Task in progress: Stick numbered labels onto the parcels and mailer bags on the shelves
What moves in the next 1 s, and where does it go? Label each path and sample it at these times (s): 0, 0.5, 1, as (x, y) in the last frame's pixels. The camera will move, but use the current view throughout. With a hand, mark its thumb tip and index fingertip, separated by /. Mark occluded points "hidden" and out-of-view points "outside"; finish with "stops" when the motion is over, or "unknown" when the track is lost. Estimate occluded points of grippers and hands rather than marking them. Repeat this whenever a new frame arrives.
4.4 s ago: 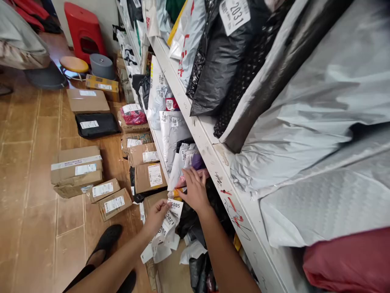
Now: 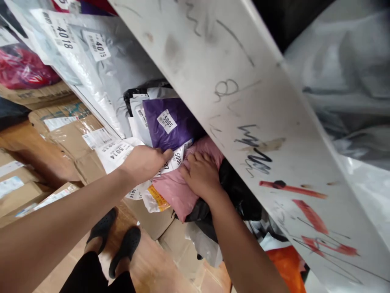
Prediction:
strip of numbered labels: (122, 155) (130, 156) (115, 161)
left hand: (161, 156)/(163, 156) (163, 146)/(168, 145) (161, 152)/(158, 150)

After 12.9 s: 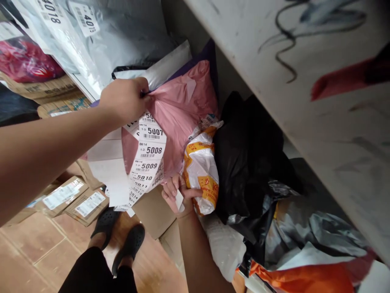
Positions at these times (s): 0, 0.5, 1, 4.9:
purple mailer bag: (189, 67) (194, 62) (194, 58) (137, 93)
white label numbered 5005: (180, 200) (180, 208) (175, 211) (147, 209)
right hand: (201, 189)/(178, 188) (200, 195)/(179, 195) (188, 198)/(172, 198) (145, 206)/(154, 196)

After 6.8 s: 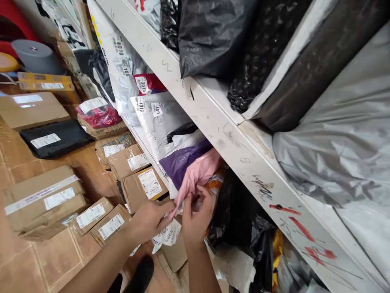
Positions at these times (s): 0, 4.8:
right hand: (188, 192)/(190, 182) (172, 214)/(175, 223)

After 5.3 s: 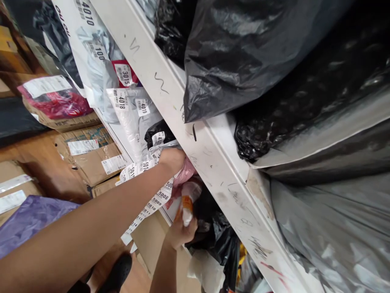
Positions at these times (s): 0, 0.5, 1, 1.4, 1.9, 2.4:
strip of numbered labels: hidden (142, 215) outside hidden hidden outside
pink mailer bag: hidden (181, 171) (186, 199) (186, 199) hidden hidden
white and orange parcel: (188, 203) (173, 195) (173, 201) stops
right hand: (181, 209)/(184, 202) (166, 205)/(176, 195) outside unknown

